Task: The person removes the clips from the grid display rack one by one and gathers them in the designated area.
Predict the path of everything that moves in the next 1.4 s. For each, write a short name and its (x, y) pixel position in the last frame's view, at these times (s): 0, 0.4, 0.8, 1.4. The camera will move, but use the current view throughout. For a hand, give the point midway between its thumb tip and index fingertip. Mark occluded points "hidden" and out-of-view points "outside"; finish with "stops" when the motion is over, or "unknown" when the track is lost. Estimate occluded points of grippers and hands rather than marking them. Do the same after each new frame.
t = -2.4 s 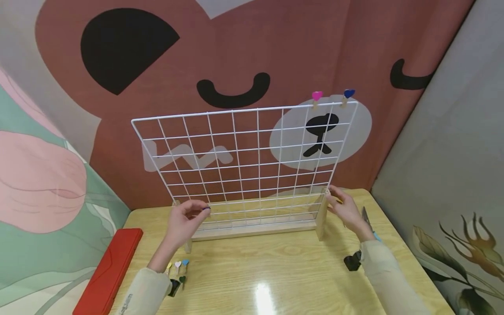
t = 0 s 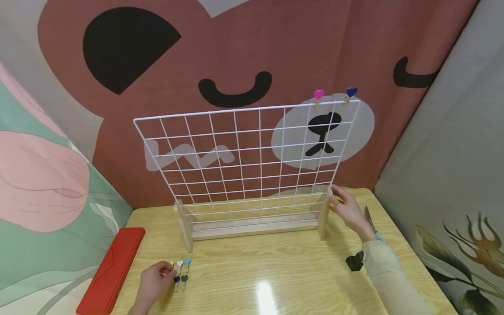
left hand: (176, 272) (186, 237) (209, 196) (246, 156)

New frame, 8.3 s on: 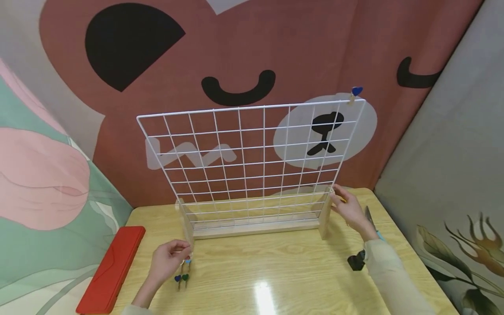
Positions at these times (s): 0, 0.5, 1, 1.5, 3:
pink heart clip: (187, 258) (171, 275) (167, 281) (169, 282) (171, 290)
left hand: (192, 249) (174, 273) (169, 282) (171, 283) (245, 171)

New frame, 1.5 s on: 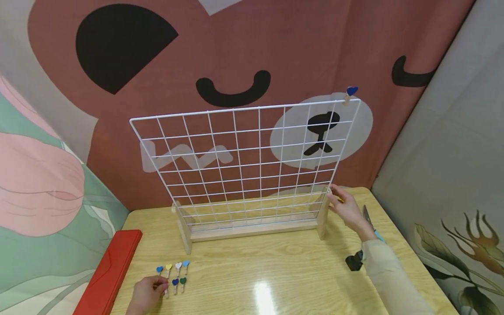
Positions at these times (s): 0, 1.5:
pink heart clip: (166, 285) (166, 296)
left hand: (169, 286) (241, 173)

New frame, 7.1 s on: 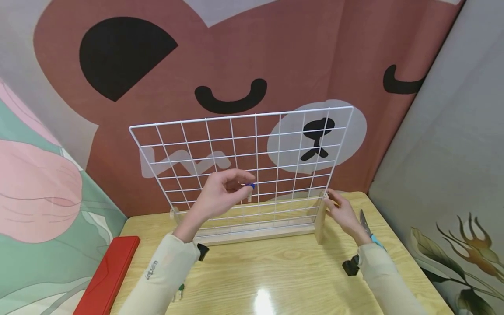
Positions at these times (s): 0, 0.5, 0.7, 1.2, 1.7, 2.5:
dark blue heart clip: (252, 188) (218, 215) (206, 224) (175, 258) (156, 284) (151, 298)
left hand: (255, 185) (222, 213) (210, 224) (179, 258) (159, 284) (154, 295)

